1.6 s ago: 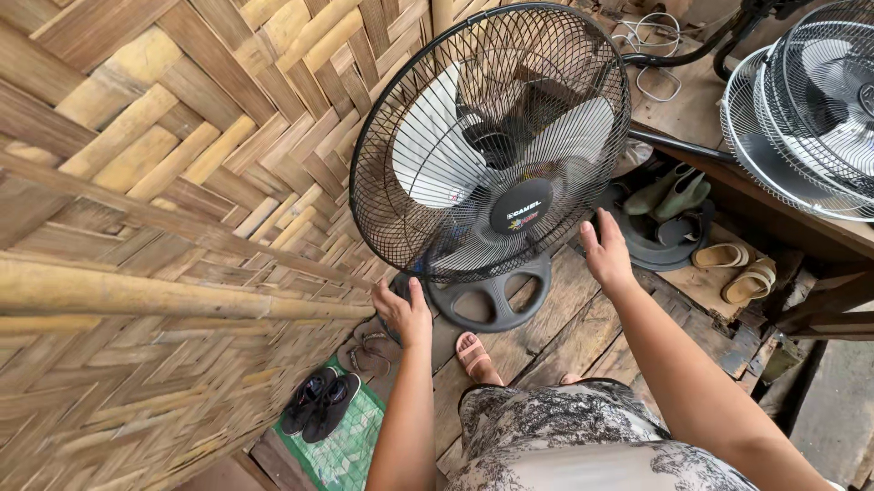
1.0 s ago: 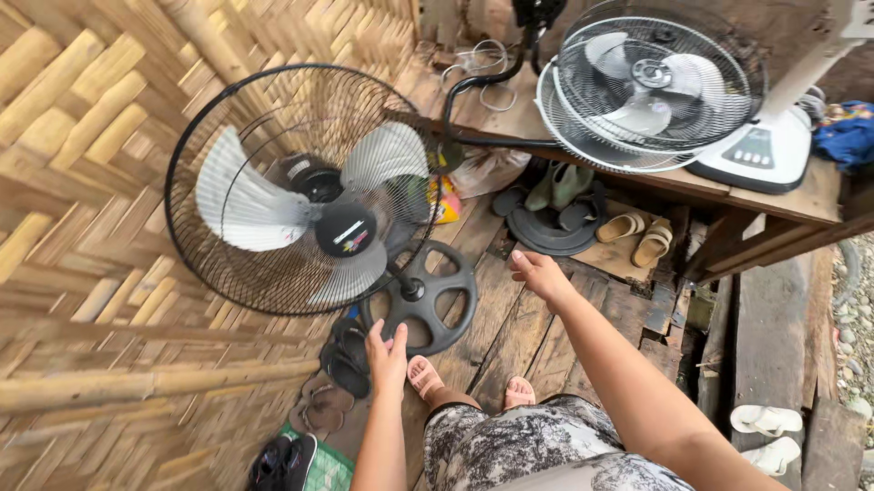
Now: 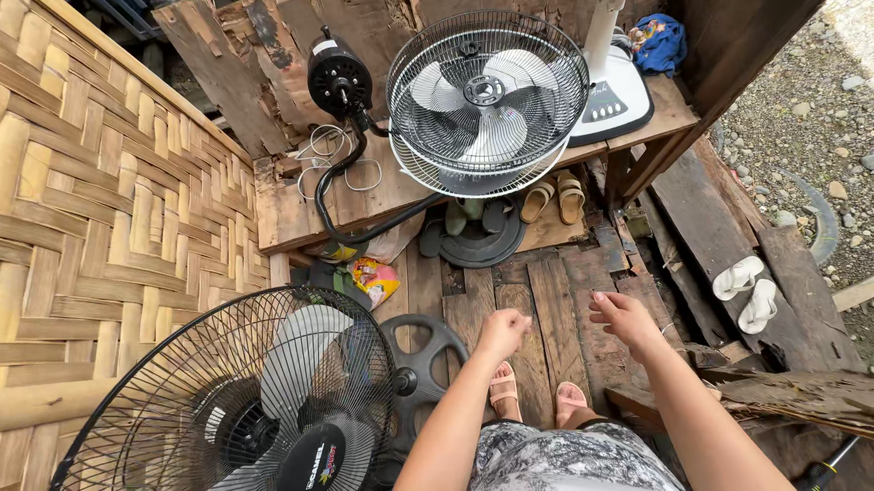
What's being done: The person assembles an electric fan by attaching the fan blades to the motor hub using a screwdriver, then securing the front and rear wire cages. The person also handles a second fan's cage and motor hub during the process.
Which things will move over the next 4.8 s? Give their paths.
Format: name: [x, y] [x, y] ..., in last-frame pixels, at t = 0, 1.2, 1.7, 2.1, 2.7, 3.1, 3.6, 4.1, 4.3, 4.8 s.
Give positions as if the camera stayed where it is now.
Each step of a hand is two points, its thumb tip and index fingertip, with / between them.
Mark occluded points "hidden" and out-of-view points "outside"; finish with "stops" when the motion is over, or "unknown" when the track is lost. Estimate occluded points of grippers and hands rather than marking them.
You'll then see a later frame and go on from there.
black rear wire fan cage: [486, 93] [521, 58] [522, 69] [512, 78] [498, 73] [475, 67] [435, 74] [387, 83] [376, 73] [366, 74]
black plastic lock nut ring: [472, 48] [472, 48] [503, 38] [540, 86] [555, 120] [586, 106] [528, 137] [502, 66] [489, 58] [474, 43]
left hand: [530, 321]/[526, 333] [476, 90]/[475, 83] [457, 136]/[441, 141] [450, 151]/[419, 146] [444, 130]/[415, 119] [418, 164]/[403, 153] [395, 200]/[390, 189] [376, 199]/[368, 191] [361, 184]/[355, 176] [364, 183]/[358, 177]
right hand: [597, 297]/[595, 298] [507, 50]/[507, 35] [498, 48]/[492, 38] [538, 101]/[531, 84] [552, 145]/[550, 122] [558, 140]/[578, 105] [534, 122]/[528, 123] [504, 54]/[498, 55] [489, 46]/[484, 49] [470, 41]/[465, 38]

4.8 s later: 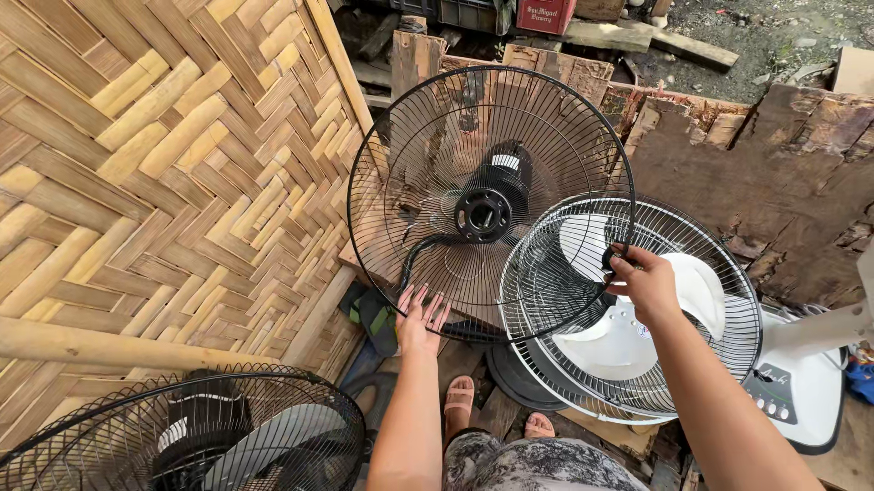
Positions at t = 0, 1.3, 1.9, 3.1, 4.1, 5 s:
black rear wire fan cage: [488, 207] [519, 217] [501, 227] [643, 243] [619, 316] [628, 348]
stack of white fan cages with white blades: [628, 308] [628, 308] [628, 308] [628, 308] [619, 320] [633, 346]
black plastic lock nut ring: [616, 256] [623, 312] [581, 369] [722, 366] [656, 348] [676, 376]
left hand: [413, 301]/[412, 288] [440, 303]/[440, 289] [425, 307]/[440, 301] [506, 287]/[495, 260] [479, 290]/[472, 290] [498, 288]/[515, 296]
right hand: [614, 259]/[611, 248] [626, 329]/[623, 324] [588, 396]/[576, 378] [699, 356]/[721, 354] [782, 406]/[740, 404] [757, 428]/[732, 414]

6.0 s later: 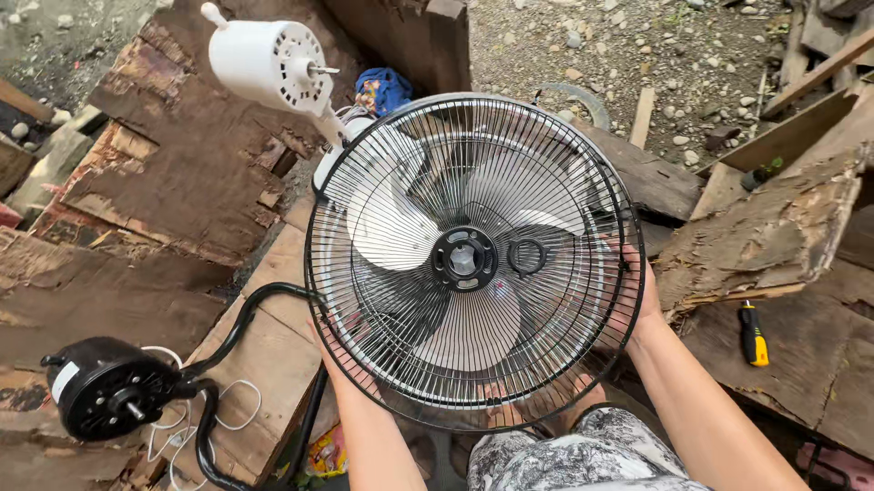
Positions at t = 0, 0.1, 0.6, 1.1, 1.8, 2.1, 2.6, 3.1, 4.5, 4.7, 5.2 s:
black rear wire fan cage: [470, 261] [502, 242] [845, 292] outside outside outside outside outside [290, 328] [252, 368] [181, 378]
stack of white fan cages with white blades: [472, 250] [511, 235] outside outside outside outside outside outside hidden hidden hidden
black plastic lock nut ring: [526, 255] [568, 246] outside outside outside outside outside outside [445, 367] [383, 331] hidden
left hand: [313, 322]/[344, 302] [328, 295]/[362, 278] [564, 214]/[593, 220] [746, 286]/[759, 300] [770, 304]/[769, 313] [788, 273]/[766, 274] [825, 320]/[809, 294] [846, 322]/[831, 324] [312, 489]/[308, 474] outside outside
right hand: [627, 243]/[599, 239] [689, 252]/[657, 242] outside outside outside outside outside outside [419, 396]/[433, 380] [363, 357]/[369, 335] [290, 292]/[272, 285]

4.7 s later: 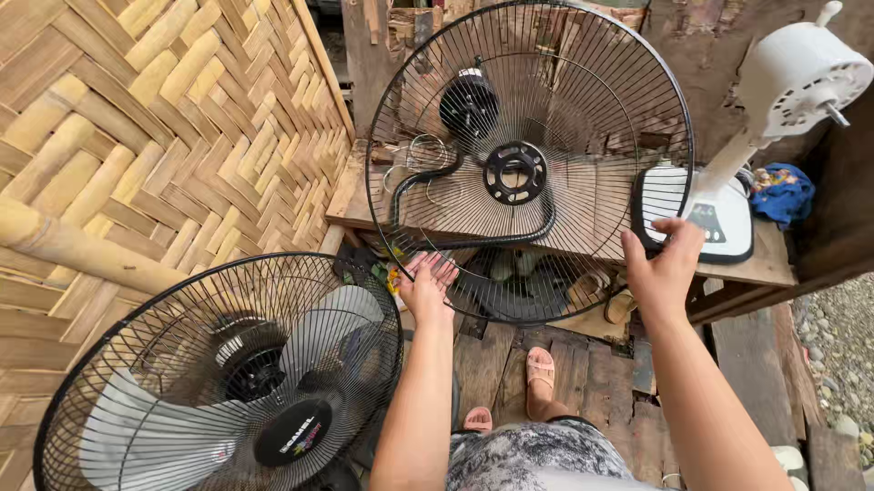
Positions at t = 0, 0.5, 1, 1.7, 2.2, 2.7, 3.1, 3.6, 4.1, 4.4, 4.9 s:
black rear wire fan cage: [524, 164] [468, 123] [470, 122] [486, 114] [487, 115] [482, 105] [483, 112] [483, 109] [491, 105] [485, 108] [482, 102]
black fan motor on tubular stand: [468, 105] [468, 105] [468, 105] [468, 105] [468, 105] [468, 105] [475, 98] [474, 89] [479, 87] [476, 91] [475, 83]
left hand: [423, 262]/[423, 253] [390, 221]/[389, 217] [389, 192]/[388, 200] [418, 178]/[420, 190] [425, 167]/[414, 198] [463, 111]/[419, 104] [477, 106]/[471, 127] [480, 109]/[483, 129] [485, 103]/[487, 121] [478, 102]/[482, 120] [478, 99]/[481, 115]
right hand: [628, 237]/[659, 229] [593, 153]/[587, 136] [574, 111]/[568, 93] [579, 75]/[572, 61] [579, 73]/[577, 63] [575, 64]/[577, 61] [578, 62]/[578, 58] [577, 47]/[580, 43] [586, 56]/[591, 59] [580, 48]/[586, 50] [578, 53]/[588, 61]

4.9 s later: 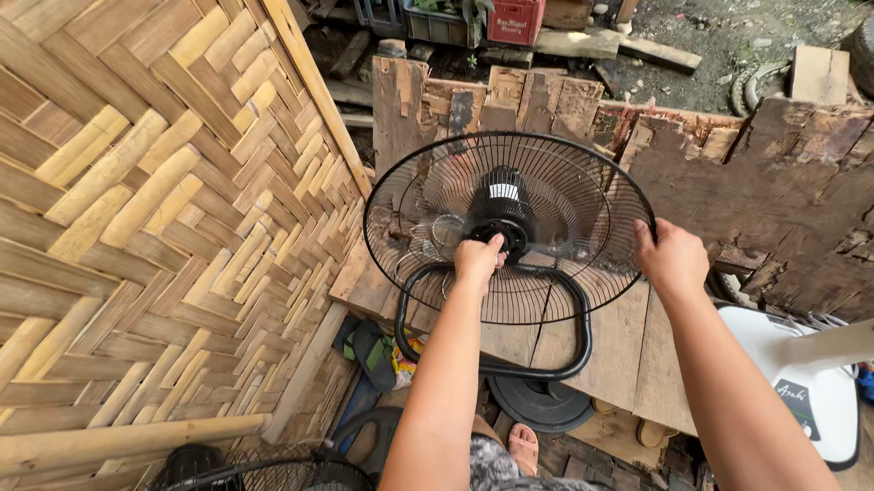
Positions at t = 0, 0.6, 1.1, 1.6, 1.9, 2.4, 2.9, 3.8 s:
black rear wire fan cage: [505, 229] [511, 240] [531, 237] [511, 244] [491, 246] [500, 237] [500, 231] [459, 219]
black plastic lock nut ring: hidden hidden hidden [537, 316] [505, 294] [498, 265] [502, 275] [466, 272]
black fan motor on tubular stand: [501, 211] [499, 222] [516, 221] [489, 223] [489, 223] [489, 223] [486, 217] [443, 207]
left hand: [501, 235]/[502, 253] [506, 253]/[514, 267] [518, 254]/[522, 275] [472, 251]/[470, 248] [443, 175]/[422, 127] [439, 171]/[438, 155] [421, 176]/[426, 158] [365, 164]/[386, 145]
right hand: [638, 224]/[648, 231] [642, 212]/[657, 228] [651, 240]/[675, 237] [523, 321]/[548, 297] [487, 299]/[503, 280] [483, 268]/[503, 254] [490, 250]/[491, 260] [457, 243]/[455, 254]

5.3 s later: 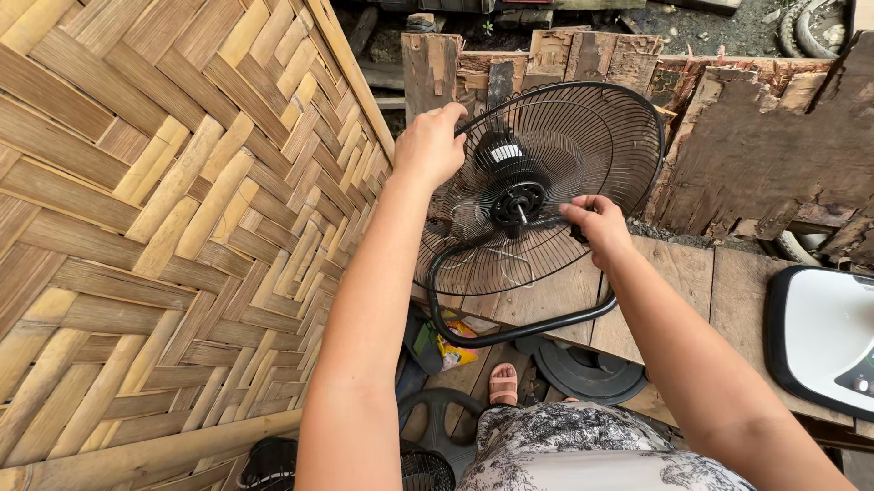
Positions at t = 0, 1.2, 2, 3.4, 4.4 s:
black plastic lock nut ring: [579, 229] [533, 226] [529, 206] stops
left hand: [460, 139]/[462, 115] [434, 127]/[445, 111] [430, 121]/[438, 107] [445, 120]/[450, 111] [445, 123]/[451, 116]
right hand: [565, 209]/[572, 207] [525, 254]/[533, 198] [514, 226]/[546, 189] [523, 184]/[539, 198] [509, 206]/[545, 196]

